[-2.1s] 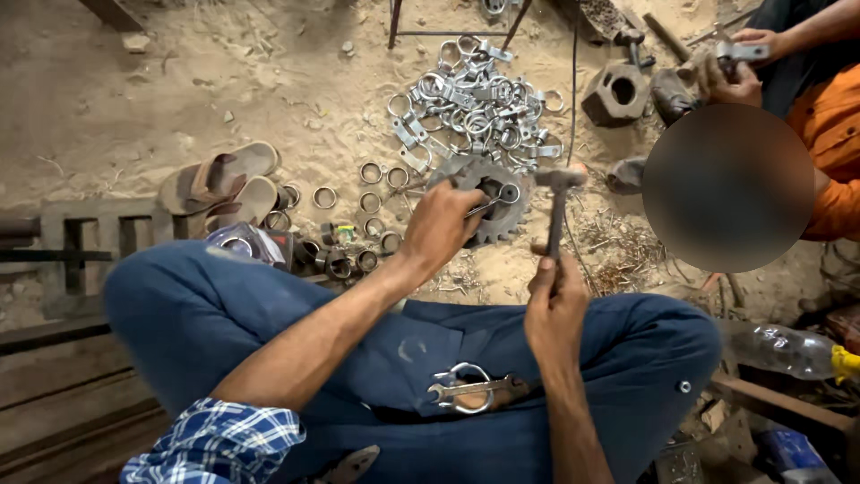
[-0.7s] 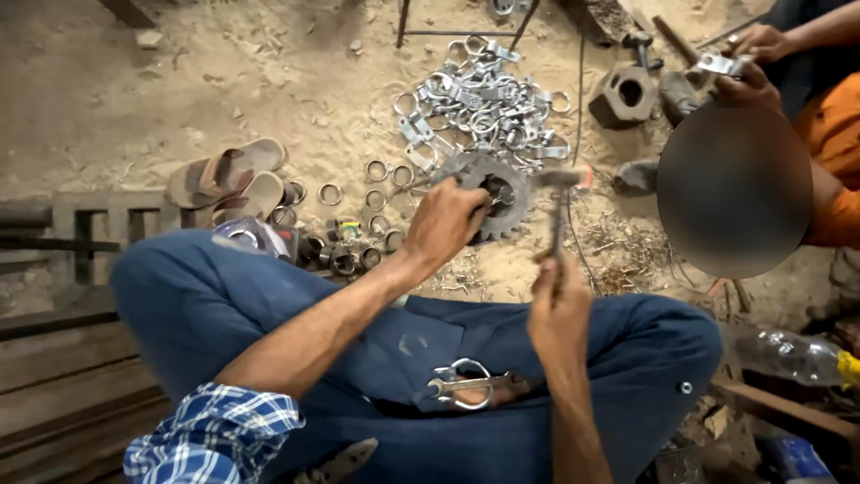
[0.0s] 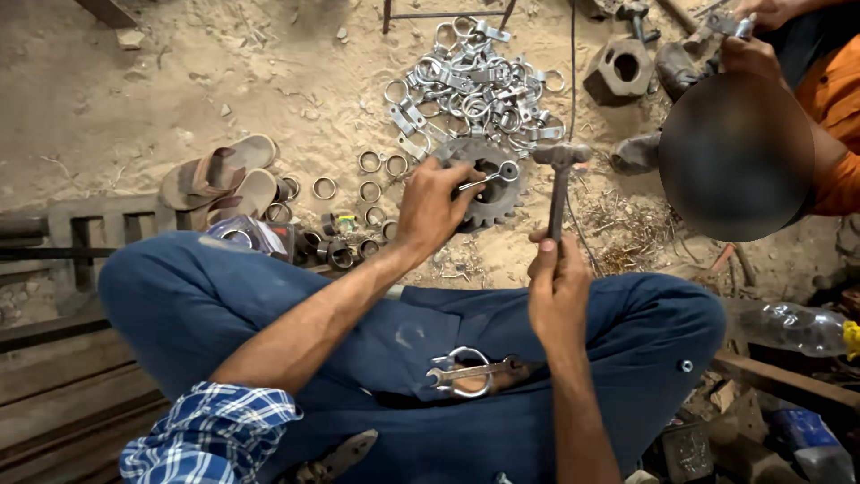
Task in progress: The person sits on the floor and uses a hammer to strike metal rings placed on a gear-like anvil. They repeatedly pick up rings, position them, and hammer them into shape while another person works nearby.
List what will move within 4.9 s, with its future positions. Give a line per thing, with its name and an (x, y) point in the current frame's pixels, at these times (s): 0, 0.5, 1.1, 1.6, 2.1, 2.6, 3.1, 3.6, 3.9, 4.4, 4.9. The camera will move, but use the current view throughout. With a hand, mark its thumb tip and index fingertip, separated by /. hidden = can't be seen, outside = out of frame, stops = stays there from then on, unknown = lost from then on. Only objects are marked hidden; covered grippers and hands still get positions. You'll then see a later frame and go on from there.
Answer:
metal hammer: (558, 202) (579, 216) (559, 200) (592, 197) (559, 203) (571, 203) (562, 202) (547, 208) (592, 205) (594, 208) (577, 197)
silver ring clamp with bushing: (500, 173) (505, 181) (489, 162) (480, 131) (490, 173) (488, 172) (502, 175) (505, 176) (504, 175) (504, 173) (508, 161)
left hand: (480, 192)/(478, 178) (480, 196)/(478, 185) (477, 176)/(468, 129) (478, 146)/(472, 121) (483, 186)/(471, 164) (477, 187)/(473, 166) (479, 194)/(486, 174) (491, 191)/(490, 174) (492, 190)/(489, 179) (489, 188)/(487, 178) (500, 173)/(496, 159)
right hand: (548, 240)/(533, 240) (554, 249)/(548, 247) (549, 240)/(533, 242) (575, 238)/(559, 241) (548, 239)/(532, 243) (561, 242)/(546, 243) (550, 237)/(536, 237) (538, 239)/(536, 239) (567, 240)/(559, 246) (559, 245)/(553, 249) (562, 237)/(549, 243)

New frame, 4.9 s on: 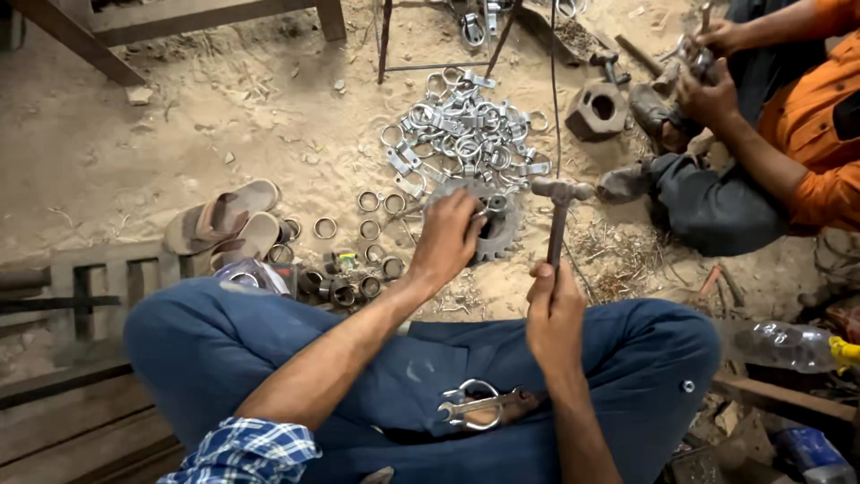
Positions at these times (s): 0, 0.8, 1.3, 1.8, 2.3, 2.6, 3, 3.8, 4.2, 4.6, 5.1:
metal hammer: (556, 235) (533, 246) (528, 251) (535, 249) (528, 276) (525, 251) (523, 271) (518, 255) (521, 257) (533, 258) (519, 255)
silver ring clamp with bushing: (490, 207) (459, 209) (494, 241) (497, 240) (482, 234) (483, 232) (478, 236) (480, 235) (477, 236) (490, 228) (479, 233)
left hand: (484, 218)/(479, 205) (478, 225)/(457, 199) (487, 250)/(478, 246) (462, 247)/(475, 235) (476, 240)/(476, 229) (475, 240)/(473, 227) (474, 239)/(472, 228) (474, 246)/(478, 229) stops
right hand: (547, 273)/(536, 279) (530, 279)/(517, 285) (524, 278)/(514, 288) (530, 275)/(524, 287) (523, 276)/(524, 278) (534, 277)/(519, 282) (519, 283)/(526, 259) (517, 287)/(518, 242) (515, 285)/(525, 236) (524, 284)/(543, 238) (510, 287)/(526, 237)

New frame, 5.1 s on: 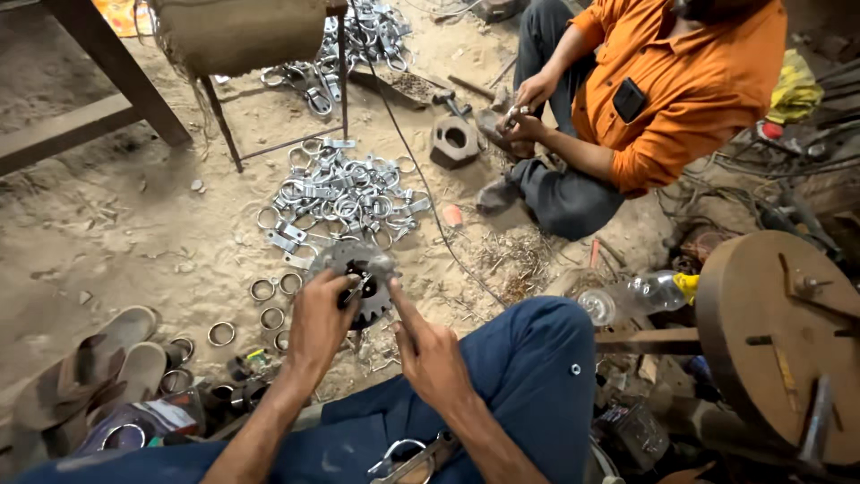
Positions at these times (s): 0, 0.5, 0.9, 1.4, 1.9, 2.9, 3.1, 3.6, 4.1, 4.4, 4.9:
metal hammer: (396, 296) (399, 311) (403, 299) (405, 308) (453, 303) (429, 296) (425, 294) (427, 282) (491, 276) (544, 271) (438, 279)
silver ring clamp with bushing: (360, 284) (359, 292) (362, 288) (370, 281) (375, 278) (380, 275) (380, 274) (373, 273) (365, 271) (361, 270) (374, 268)
left hand: (357, 299)/(356, 280) (358, 305)/(357, 292) (359, 300)/(361, 285) (361, 300)/(355, 286) (365, 307)/(350, 291) (379, 280)/(381, 278) (371, 293)/(366, 290) (360, 296)/(376, 256) (376, 281)/(384, 246) (354, 281)/(354, 267) (359, 289)/(360, 274)
right hand: (398, 329)/(396, 277) (400, 333)/(397, 287) (399, 323)/(404, 279) (400, 328)/(407, 296) (461, 310)/(437, 302) (427, 321)/(440, 288) (412, 313)/(415, 303) (436, 306)/(430, 292) (460, 305)/(471, 279) (519, 293)/(506, 271) (432, 299)/(423, 289)

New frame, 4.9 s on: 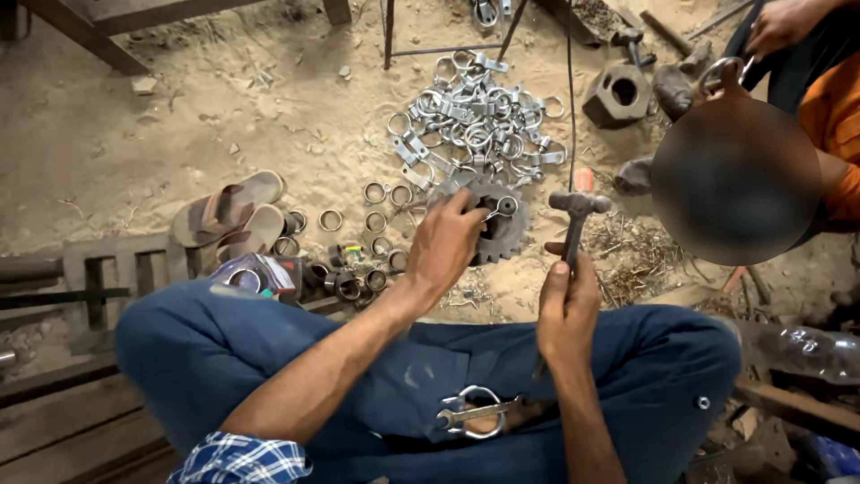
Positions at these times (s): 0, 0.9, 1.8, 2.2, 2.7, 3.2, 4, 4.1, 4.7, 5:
metal hammer: (572, 245) (571, 241) (570, 239) (544, 240) (549, 239) (555, 234) (524, 232) (540, 229) (577, 239) (593, 245)
silver ring clamp with bushing: (500, 210) (496, 210) (478, 185) (462, 199) (491, 209) (495, 202) (499, 207) (500, 207) (501, 204) (506, 215)
left hand: (477, 227)/(483, 212) (463, 229)/(482, 215) (480, 207)/(484, 200) (434, 204)/(437, 195) (466, 220)/(474, 205) (481, 213)/(482, 203) (478, 221)/(483, 213) (481, 221)/(484, 213) (491, 218)/(487, 206) (508, 234)/(501, 217)
right hand: (560, 264)/(549, 250) (555, 258)/(549, 260) (560, 254)/(543, 261) (539, 257)/(526, 263) (546, 256)/(533, 260) (553, 253)/(537, 259) (522, 251)/(522, 257) (534, 253)/(528, 259) (569, 250)/(544, 254) (554, 248)/(556, 232)

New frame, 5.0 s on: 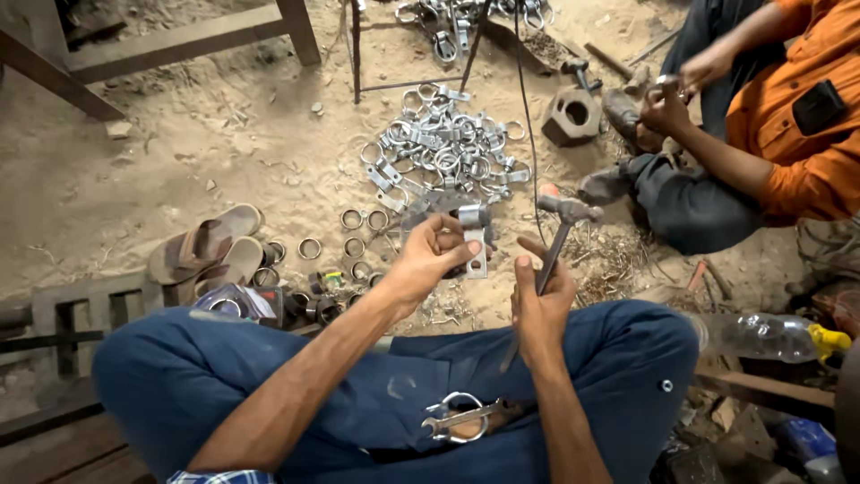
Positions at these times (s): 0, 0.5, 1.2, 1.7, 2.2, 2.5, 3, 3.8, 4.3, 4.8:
metal hammer: (554, 253) (547, 243) (548, 277) (512, 271) (505, 264) (483, 276) (456, 265) (459, 264) (469, 265) (456, 266)
silver ring clamp with bushing: (473, 231) (462, 226) (419, 218) (389, 213) (384, 213) (425, 228) (420, 238) stops
left hand: (475, 248)/(468, 233) (452, 226)/(460, 232) (368, 196)/(382, 207) (400, 202)/(401, 208) (419, 209)/(380, 198) (429, 238)/(425, 213) (430, 250)/(427, 222) (432, 248)/(427, 221) (431, 248)/(429, 218) (430, 249)/(427, 225)
right hand: (518, 258)/(519, 243) (531, 259)/(511, 251) (564, 256)/(538, 289) (518, 275)/(490, 263) (498, 280)/(496, 262) (477, 295)/(484, 254) (462, 297)/(459, 255) (462, 294)/(460, 253) (468, 292)/(471, 253) (459, 293)/(461, 256)

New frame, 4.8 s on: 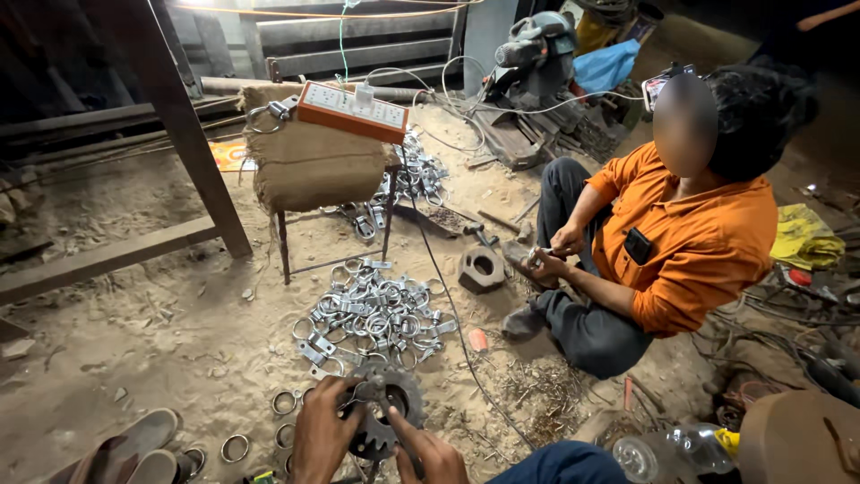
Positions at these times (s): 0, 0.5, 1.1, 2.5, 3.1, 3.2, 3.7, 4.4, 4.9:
metal hammer: (392, 421) (421, 432) (406, 427) (402, 428) (396, 422) (396, 423) (417, 421) (412, 426) (413, 430)
silver ring clamp with bushing: (353, 401) (358, 396) (359, 395) (334, 392) (338, 399) (345, 404) (366, 404) (378, 415) (382, 410)
left hand: (364, 408)/(358, 383) (364, 408)/(359, 380) (362, 409)/(356, 384) (339, 391)/(335, 377) (346, 398)/(343, 388) (354, 412)/(351, 386) (369, 418)/(368, 383) (375, 427)/(378, 395) (386, 412)/(376, 386)
right hand: (399, 449)/(395, 409) (417, 444)/(421, 418) (406, 444)/(402, 413) (402, 451)/(403, 410) (406, 452)/(402, 417) (402, 451)/(402, 415) (415, 438)/(415, 397) (411, 436)/(413, 396) (417, 448)/(414, 409)

